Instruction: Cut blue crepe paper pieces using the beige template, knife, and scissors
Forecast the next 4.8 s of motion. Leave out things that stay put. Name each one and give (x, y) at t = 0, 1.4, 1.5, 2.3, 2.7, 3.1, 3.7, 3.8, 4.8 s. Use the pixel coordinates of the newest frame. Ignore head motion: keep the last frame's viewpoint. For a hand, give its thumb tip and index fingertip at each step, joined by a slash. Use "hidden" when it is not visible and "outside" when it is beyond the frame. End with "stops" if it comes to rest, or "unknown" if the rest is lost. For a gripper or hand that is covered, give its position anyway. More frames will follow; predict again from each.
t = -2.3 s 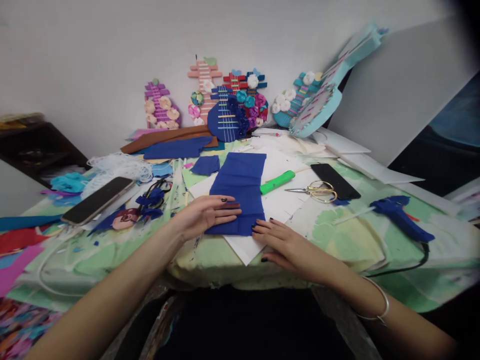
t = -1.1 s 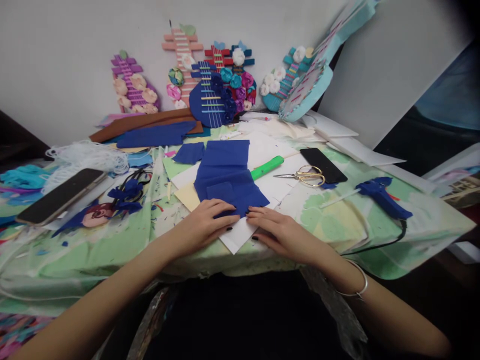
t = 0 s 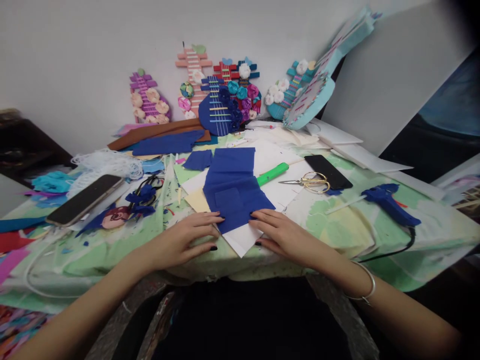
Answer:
left hand: (212, 243)/(222, 239) (227, 195)/(226, 187) (224, 197)/(223, 187) (224, 196)/(224, 188) (234, 233)/(240, 228) (229, 229)/(236, 222) (226, 216)/(227, 221) (225, 214)/(226, 220) (241, 233)/(246, 220)
right hand: (257, 239)/(249, 225) (260, 238)/(253, 217) (259, 238)/(252, 218) (258, 238)/(248, 223) (258, 238)/(249, 223) (267, 222)/(257, 217) (262, 216)/(262, 217) (262, 213)/(262, 216) (266, 208)/(260, 212)

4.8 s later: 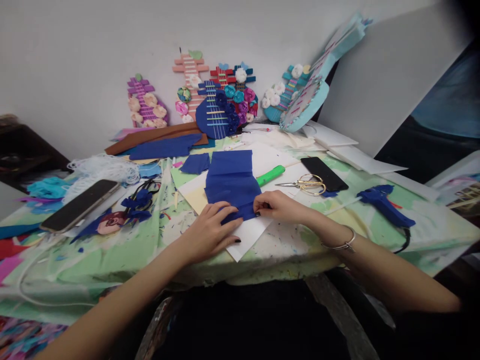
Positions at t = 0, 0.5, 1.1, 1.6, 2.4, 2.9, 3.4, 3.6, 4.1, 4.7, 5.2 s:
left hand: (237, 236)/(243, 223) (233, 239)/(235, 225) (255, 257)/(245, 223) (253, 260)/(243, 221) (235, 258)/(226, 229) (238, 249)/(227, 233) (248, 248)/(253, 219) (252, 248)/(256, 217) (250, 253)/(257, 216) (250, 255)/(257, 217) (241, 253)/(250, 220)
right hand: (263, 211)/(257, 215) (259, 212)/(253, 213) (258, 239)/(250, 220) (264, 234)/(249, 215) (276, 216)/(264, 208) (269, 208)/(270, 211) (267, 210)/(272, 211) (266, 210)/(274, 212) (268, 211)/(274, 206) (279, 207)/(276, 204) (266, 213)/(270, 205)

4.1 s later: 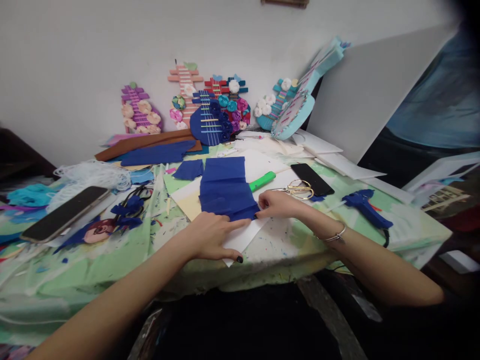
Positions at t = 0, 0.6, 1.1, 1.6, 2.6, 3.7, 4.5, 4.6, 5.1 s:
large blue crepe paper sheet: (226, 191) (226, 190) (226, 191) (225, 194) (225, 192) (230, 161) (207, 156) (206, 156) (216, 161)
gold-handled scissors: (292, 189) (292, 189) (292, 189) (292, 189) (292, 189) (292, 189) (288, 189) (290, 185) (252, 158)
left hand: (242, 258)/(249, 221) (242, 259)/(248, 222) (233, 258)/(242, 225) (210, 260)/(218, 238) (208, 236)/(210, 236) (211, 161)/(216, 162) (204, 161)/(199, 153) (203, 161)/(199, 154) (224, 172)/(216, 166)
right hand: (259, 216)/(265, 211) (270, 212)/(267, 209) (258, 218)/(261, 210) (258, 217)/(262, 209) (232, 233)/(233, 231) (281, 165)/(269, 157) (294, 196)/(287, 189) (296, 194)/(284, 187) (233, 162)/(241, 164)

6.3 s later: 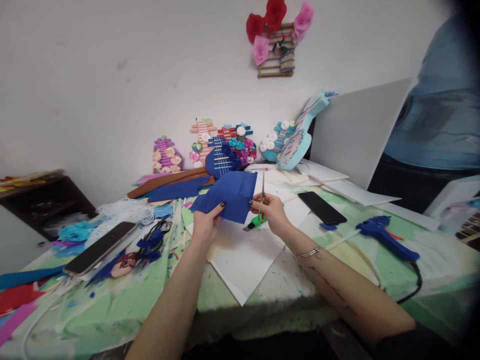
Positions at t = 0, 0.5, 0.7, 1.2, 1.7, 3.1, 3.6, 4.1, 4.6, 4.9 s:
large blue crepe paper sheet: (229, 196) (229, 196) (228, 197) (235, 198) (234, 202) (234, 208) (235, 211) (240, 213) (240, 215) (237, 217)
gold-handled scissors: (262, 202) (260, 202) (261, 201) (265, 200) (263, 201) (259, 196) (264, 197) (265, 198) (262, 198) (253, 207)
left hand: (226, 203)/(217, 196) (226, 202)/(215, 193) (226, 203)/(215, 194) (230, 206)/(228, 198) (243, 214)/(239, 206) (222, 200)/(221, 212) (227, 205)/(228, 197) (229, 206)/(233, 205) (236, 210)/(233, 209) (242, 213)/(237, 211)
right hand: (248, 202)/(253, 200) (247, 205)/(253, 201) (247, 205)/(252, 200) (251, 199)/(257, 200) (248, 200)/(254, 202) (252, 205)/(252, 201) (253, 206)/(257, 203) (256, 208)/(258, 204) (252, 208)/(256, 206) (245, 216)/(249, 213)

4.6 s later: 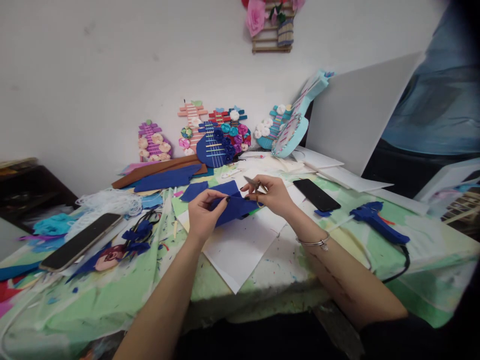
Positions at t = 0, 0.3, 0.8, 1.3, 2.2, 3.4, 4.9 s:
large blue crepe paper sheet: (233, 203) (230, 206) (229, 206) (229, 203) (232, 201) (240, 193) (231, 223)
gold-handled scissors: (256, 185) (247, 195) (247, 194) (265, 181) (270, 177) (280, 171) (284, 232)
left hand: (228, 198)/(225, 197) (235, 202)/(229, 199) (233, 201)/(224, 196) (220, 195)/(210, 191) (227, 200)/(221, 190) (234, 213)/(224, 203) (213, 211)/(210, 211)
right hand: (246, 196)/(250, 193) (238, 204)/(242, 201) (241, 202)/(243, 199) (256, 189)/(258, 187) (258, 186)/(261, 180) (266, 179)/(270, 172) (281, 240)/(271, 239)

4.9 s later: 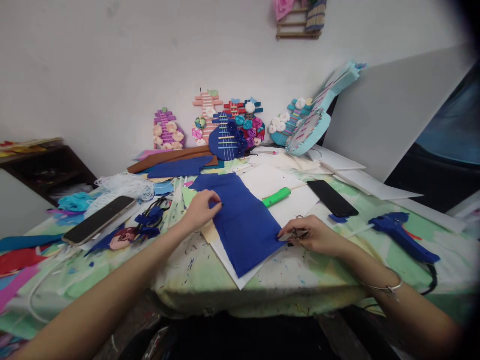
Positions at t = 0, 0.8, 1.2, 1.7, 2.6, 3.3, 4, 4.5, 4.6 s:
gold-handled scissors: (295, 234) (296, 233) (296, 233) (295, 232) (295, 233) (293, 220) (264, 209) (266, 291) (267, 290)
left hand: (223, 204)/(220, 204) (231, 224)/(227, 225) (231, 226)/(227, 226) (230, 229)/(226, 227) (232, 238)/(239, 246) (251, 269)/(252, 240) (251, 268)/(259, 244) stops
right hand: (291, 242)/(281, 240) (291, 242)/(283, 239) (291, 241)/(282, 237) (291, 240)/(283, 237) (289, 240)/(283, 238) (283, 230)/(278, 224) (258, 219)/(254, 212) (273, 282)/(252, 268) (273, 280)/(254, 265)

